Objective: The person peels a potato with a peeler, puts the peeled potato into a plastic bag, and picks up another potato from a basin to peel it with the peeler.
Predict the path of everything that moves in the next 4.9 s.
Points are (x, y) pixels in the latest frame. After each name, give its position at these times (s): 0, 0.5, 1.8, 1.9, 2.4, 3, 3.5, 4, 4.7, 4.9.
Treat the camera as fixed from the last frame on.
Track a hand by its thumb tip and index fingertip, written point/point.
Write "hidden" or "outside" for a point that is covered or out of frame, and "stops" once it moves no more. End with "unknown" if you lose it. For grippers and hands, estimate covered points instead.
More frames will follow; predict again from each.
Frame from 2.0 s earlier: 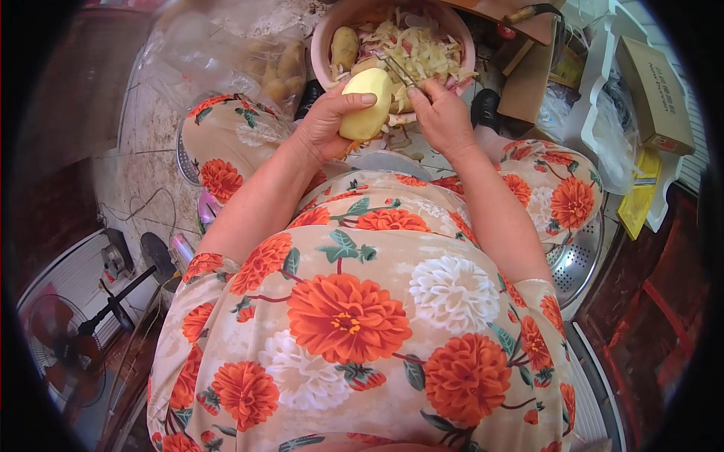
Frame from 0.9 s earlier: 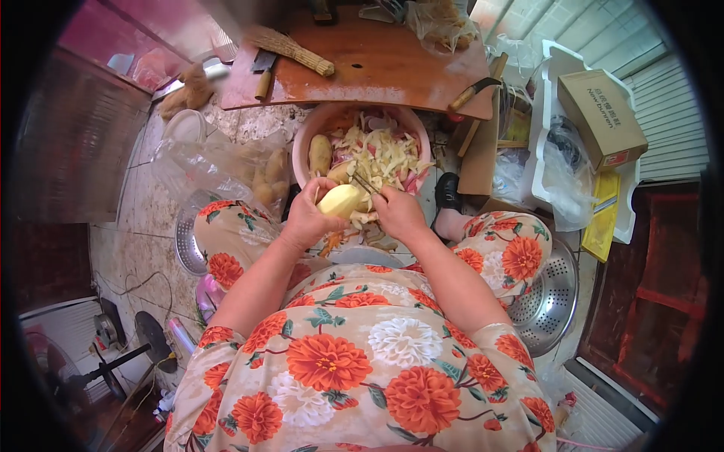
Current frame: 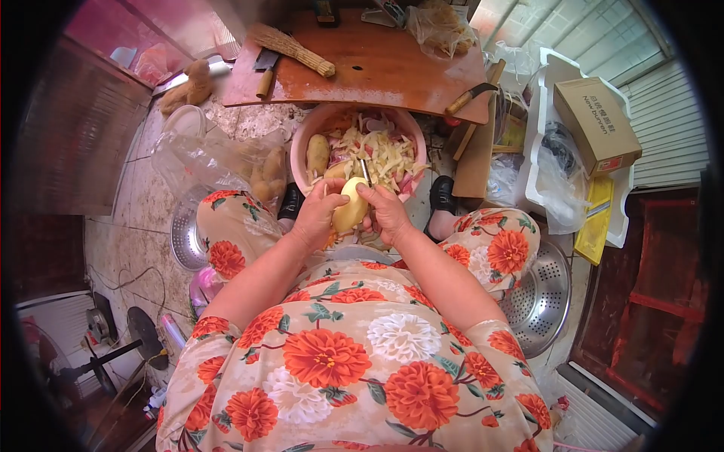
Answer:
large peeled potato: (351, 206) (360, 186) (338, 198) (332, 195) (335, 203) (336, 197) (335, 197) (336, 203) (274, 141) (191, 108)
metal peeler: (366, 176) (379, 151) (373, 191) (363, 180) (359, 189) (372, 183) (370, 185) (368, 189) (363, 176) (361, 178)
left hand: (348, 196)/(344, 183) (355, 157)/(350, 132) (341, 221)/(343, 184) (338, 219)/(339, 182) (335, 223)/(344, 194) (335, 219)/(340, 185) (336, 218)/(339, 183) (336, 225)/(345, 197) (277, 130)/(282, 129) (190, 87)/(194, 81)
right hand: (361, 185)/(357, 193) (384, 168)/(368, 173) (375, 200)/(380, 200) (372, 193)/(377, 194) (364, 197)/(369, 195) (376, 196)/(383, 195) (374, 200)/(382, 200) (372, 199)/(380, 201) (365, 192)/(368, 197) (362, 195)/(365, 198)

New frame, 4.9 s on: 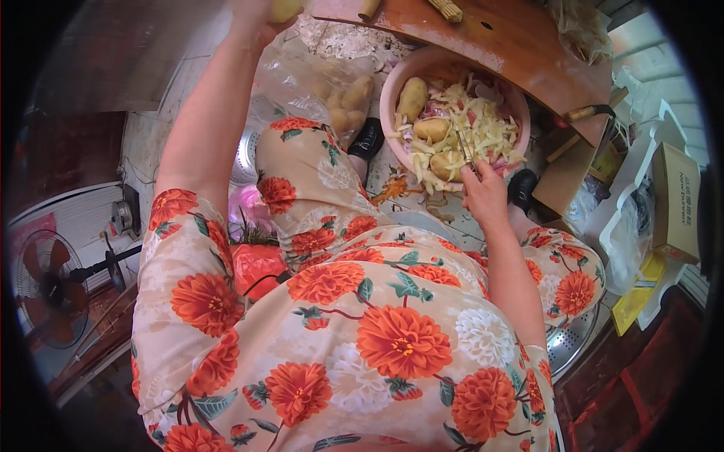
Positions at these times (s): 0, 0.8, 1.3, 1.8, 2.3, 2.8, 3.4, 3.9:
metal peeler: (466, 149) (439, 146) (505, 118) (517, 128) (466, 137) (473, 146) (476, 149) (473, 155)
yellow-brown potato: (431, 129) (431, 129) (439, 131) (429, 127) (441, 134) (432, 173) stops
left hand: outside (240, 46)/(240, 46) (423, 139)/(435, 132) (435, 133)/(443, 111) (453, 147)/(458, 127) (436, 207)/(452, 168) (440, 210)/(453, 170) (438, 209)/(450, 163)
right hand: (463, 169)/(462, 172) (438, 165)/(441, 170) (492, 137)/(486, 139) (505, 145)/(498, 144) (472, 165)/(472, 162) (479, 163)/(482, 163) (477, 167)/(480, 169) (475, 168)/(480, 172)

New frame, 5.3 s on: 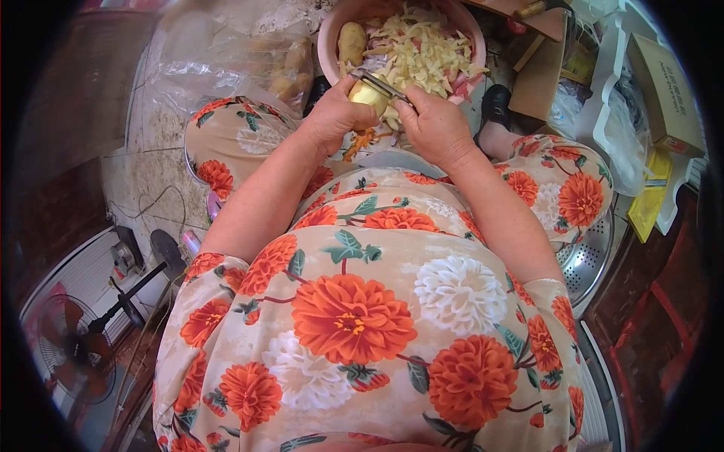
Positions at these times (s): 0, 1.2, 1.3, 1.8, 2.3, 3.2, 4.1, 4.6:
metal peeler: (379, 85) (421, 84) (415, 71) (413, 82) (404, 80) (380, 85) (408, 71) (415, 69)
left hand: (375, 119)/(375, 85) (375, 119)/(383, 83) (371, 113)/(377, 78) (370, 109)/(378, 77) (384, 119)/(390, 86) (383, 102)/(382, 75) (385, 120)/(381, 78) (380, 120)/(387, 75)
right hand: (400, 105)/(408, 105) (428, 92)/(436, 96) (426, 85)/(434, 88) (421, 93)/(430, 98) (415, 94)/(424, 97) (402, 105)/(408, 104) (422, 88)/(429, 90) (424, 88)/(433, 92)

